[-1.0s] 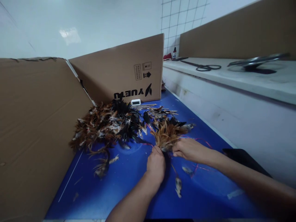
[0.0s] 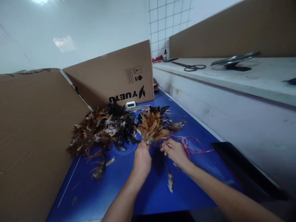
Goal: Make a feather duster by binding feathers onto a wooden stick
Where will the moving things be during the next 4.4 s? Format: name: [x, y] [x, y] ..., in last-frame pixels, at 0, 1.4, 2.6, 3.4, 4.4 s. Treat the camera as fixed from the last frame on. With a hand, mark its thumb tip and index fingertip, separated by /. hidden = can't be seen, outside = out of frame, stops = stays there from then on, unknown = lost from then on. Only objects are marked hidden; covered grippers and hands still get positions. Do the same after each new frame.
brown feather duster on a wooden stick: [151, 131] [158, 134] [156, 129] [156, 132] [157, 132]
left hand: [144, 148]/[146, 145] [153, 153]/[155, 152] [155, 154]/[155, 152] [155, 156]/[156, 149] [155, 147]/[159, 149]
right hand: [163, 145]/[162, 146] [161, 146]/[160, 146] [150, 139]/[152, 142] [155, 135]/[160, 139] [156, 135]/[160, 139]

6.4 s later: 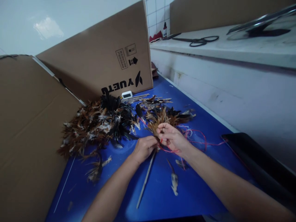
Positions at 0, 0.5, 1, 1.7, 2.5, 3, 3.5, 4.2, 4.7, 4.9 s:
brown feather duster on a wooden stick: [157, 123] [159, 123] [160, 123] [160, 123] [162, 127] [162, 127] [162, 126] [163, 125] stops
left hand: [157, 144]/[160, 148] [159, 143]/[156, 144] [160, 142]/[160, 143] [161, 142]/[161, 145] [161, 142]/[163, 144] [159, 142]/[162, 144] [159, 142]/[161, 145] [158, 141]/[160, 143] [158, 140]/[157, 142] [158, 140]/[155, 141]
right hand: [160, 137]/[160, 128] [163, 136]/[164, 128] [162, 138]/[163, 130] [162, 136]/[165, 131] [194, 122]/[188, 121] unknown

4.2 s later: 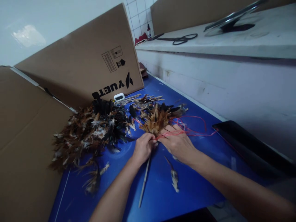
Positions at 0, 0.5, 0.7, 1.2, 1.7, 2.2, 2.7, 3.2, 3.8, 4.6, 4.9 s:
brown feather duster on a wooden stick: [156, 123] [157, 123] [157, 122] [159, 123] [160, 121] [161, 121] [161, 119] stops
red plastic string: [181, 129] [181, 129] [181, 128] [182, 127] [181, 127] [181, 125] [181, 125] [182, 126] [183, 128] [180, 123] [179, 122]
left hand: [154, 140]/[156, 142] [154, 139]/[153, 142] [154, 140]/[151, 140] [156, 141]/[154, 142] [154, 143]/[157, 144] [154, 145]/[157, 144] [153, 145]/[158, 144] [154, 142]/[159, 140] [154, 137]/[156, 137] [156, 133]/[152, 135] [156, 133]/[152, 134]
right hand: [159, 139]/[159, 142] [157, 145]/[157, 149] [157, 145]/[157, 150] [161, 138]/[157, 140] [161, 138]/[157, 139] [160, 137]/[157, 138] [160, 136]/[156, 138] [161, 136]/[157, 136] [161, 134]/[161, 137] [166, 133]/[158, 129] [167, 133]/[160, 130]

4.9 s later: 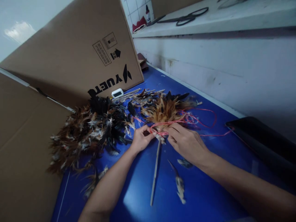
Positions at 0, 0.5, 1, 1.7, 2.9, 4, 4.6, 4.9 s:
brown feather duster on a wooden stick: [164, 116] [163, 116] [164, 116] [163, 115] [160, 135] [150, 147] [151, 145] [155, 140]
red plastic string: [185, 121] [182, 120] [180, 120] [183, 117] [186, 136] [188, 153] [190, 155] [191, 150]
left hand: [157, 134]/[153, 135] [157, 133]/[153, 134] [152, 130]/[147, 132] [145, 127]/[142, 130] [154, 153]/[155, 157] [153, 158]/[162, 164] [156, 157]/[164, 163] [157, 156]/[164, 161]
right hand: [170, 134]/[162, 131] [176, 129]/[167, 130] [177, 130]/[177, 133] [170, 124]/[173, 128] [160, 154]/[156, 161] [164, 167]/[151, 165] [165, 171]/[150, 169] [164, 163]/[155, 165]

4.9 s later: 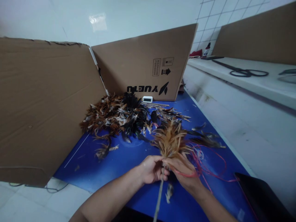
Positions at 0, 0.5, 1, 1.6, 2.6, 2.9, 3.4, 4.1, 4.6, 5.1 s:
brown feather duster on a wooden stick: [169, 146] [174, 143] [178, 141] [179, 142] [171, 141] [169, 141] [163, 136] [159, 137] stops
red plastic string: [197, 165] [199, 164] [201, 161] [202, 161] [199, 156] [198, 156] [197, 155] [183, 162] [184, 163] [189, 158]
left hand: [164, 158]/[169, 163] [165, 157]/[168, 160] [169, 151]/[168, 159] [169, 152]/[165, 163] [163, 151]/[163, 161] [164, 150]/[164, 159] [158, 146]/[160, 156] [157, 145]/[157, 155] [156, 146]/[159, 155] unknown
right hand: [170, 163]/[162, 161] [173, 155]/[174, 166] [175, 149]/[177, 160] [176, 148]/[174, 155] [175, 154]/[171, 157] [169, 161]/[167, 169] [177, 154]/[173, 155] [161, 171]/[156, 173] [165, 171]/[159, 168] [184, 158]/[179, 156]

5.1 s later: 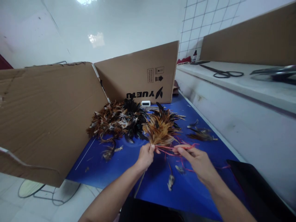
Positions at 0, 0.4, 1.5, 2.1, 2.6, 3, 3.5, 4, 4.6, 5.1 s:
brown feather duster on a wooden stick: [158, 133] [158, 132] [158, 133] [151, 125] [137, 116] [146, 121] [147, 126] [163, 143] [178, 165] [132, 116]
red plastic string: [182, 148] [183, 146] [175, 155] [179, 144] [190, 144] [192, 156] [193, 157] [176, 133] [168, 142] [164, 146]
right hand: [178, 148]/[175, 148] [185, 152]/[184, 153] [175, 156]/[174, 153] [184, 145]/[182, 145] [193, 131]/[192, 128] [151, 148]/[149, 141] [160, 152]/[156, 152] [187, 133]/[180, 138] unknown

